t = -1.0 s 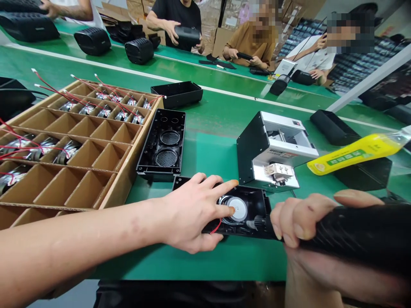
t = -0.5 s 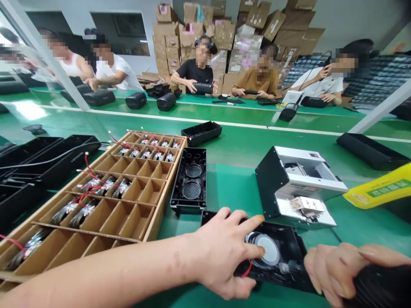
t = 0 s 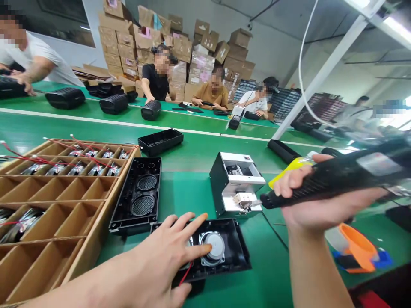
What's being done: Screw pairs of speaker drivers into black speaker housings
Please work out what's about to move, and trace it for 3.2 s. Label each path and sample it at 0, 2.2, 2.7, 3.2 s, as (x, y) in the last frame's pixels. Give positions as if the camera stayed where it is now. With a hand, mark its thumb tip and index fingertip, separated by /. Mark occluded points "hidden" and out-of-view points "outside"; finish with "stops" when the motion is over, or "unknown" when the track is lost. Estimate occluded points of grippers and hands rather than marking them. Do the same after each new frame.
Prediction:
black electric screwdriver: (340, 175) (257, 259) (287, 214) (316, 171)
left hand: (177, 290)/(212, 250) (189, 291)/(212, 251) (191, 303)/(210, 246) (192, 278)/(193, 279)
right hand: outside/(313, 158) (253, 246)/(245, 229) unknown

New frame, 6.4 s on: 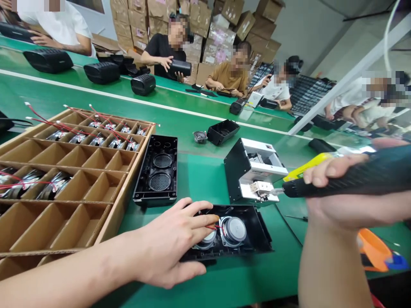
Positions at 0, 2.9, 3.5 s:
black electric screwdriver: hidden (260, 232) (255, 266)
left hand: (204, 275)/(217, 238) (189, 274)/(208, 236) (191, 275)/(210, 238)

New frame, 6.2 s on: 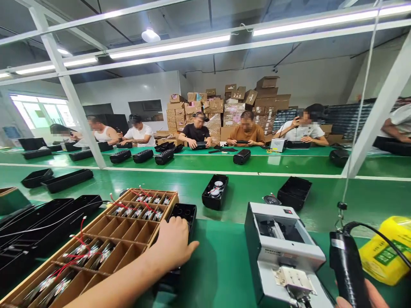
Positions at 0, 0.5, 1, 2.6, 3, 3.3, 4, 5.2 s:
black speaker housing: (180, 235) (208, 286) outside stops
left hand: (197, 239)/(188, 230) outside (112, 305)/(117, 301) outside outside outside outside outside

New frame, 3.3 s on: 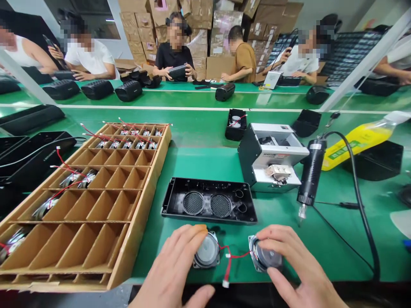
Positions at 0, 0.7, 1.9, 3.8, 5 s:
speaker driver with red wire: (205, 249) (186, 227) (194, 201) hidden hidden
speaker driver with red wire: (266, 253) (272, 212) (218, 198) (222, 199) (228, 203)
left hand: (204, 274)/(208, 237) (173, 238)/(188, 208) (195, 207)/(198, 200) (215, 237)/(227, 197) (227, 207)/(232, 195)
right hand: (273, 263)/(262, 250) (283, 224)/(271, 198) (221, 202)/(216, 192) (312, 168)/(304, 170) unknown

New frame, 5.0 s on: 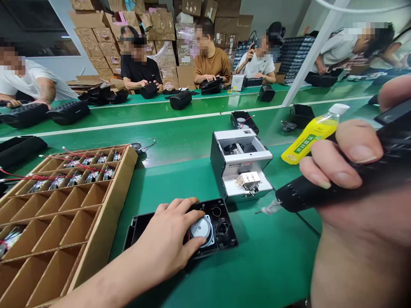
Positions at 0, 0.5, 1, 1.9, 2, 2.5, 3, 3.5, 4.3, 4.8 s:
black electric screwdriver: hidden hidden (368, 109) (281, 170) (271, 176) (240, 159) (233, 163) (220, 167) (341, 129) (323, 155)
speaker driver with red wire: (201, 229) (201, 229) (203, 239) stops
left hand: (200, 235)/(206, 217) (200, 235)/(205, 219) (196, 270)/(203, 224) (185, 268)/(205, 234) (185, 268)/(204, 234) (185, 263)/(205, 235) (187, 264)/(206, 233) (185, 262)/(205, 234) (193, 266)/(214, 237) (181, 274)/(203, 249)

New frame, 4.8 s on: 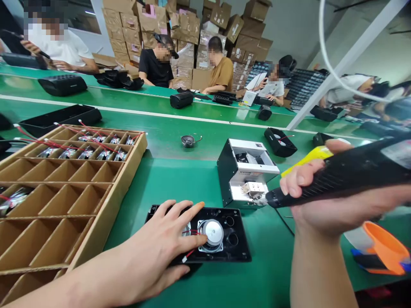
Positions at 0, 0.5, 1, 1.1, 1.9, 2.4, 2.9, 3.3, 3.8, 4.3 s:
black electric screwdriver: (344, 174) (263, 178) (232, 168) (230, 168) (228, 172) (230, 169) (222, 180) (218, 180) (219, 174) (289, 164)
left hand: (183, 262)/(207, 242) (185, 269)/(208, 241) (187, 269)/(208, 239) stops
right hand: outside/(327, 143) (328, 151)/(262, 138) (256, 163)/(212, 158) (257, 165)/(211, 159) (259, 184)/(204, 169) (256, 176)/(208, 157) (262, 180)/(210, 157) (254, 185)/(208, 162) (243, 189)/(198, 174) (343, 176)/(256, 146)

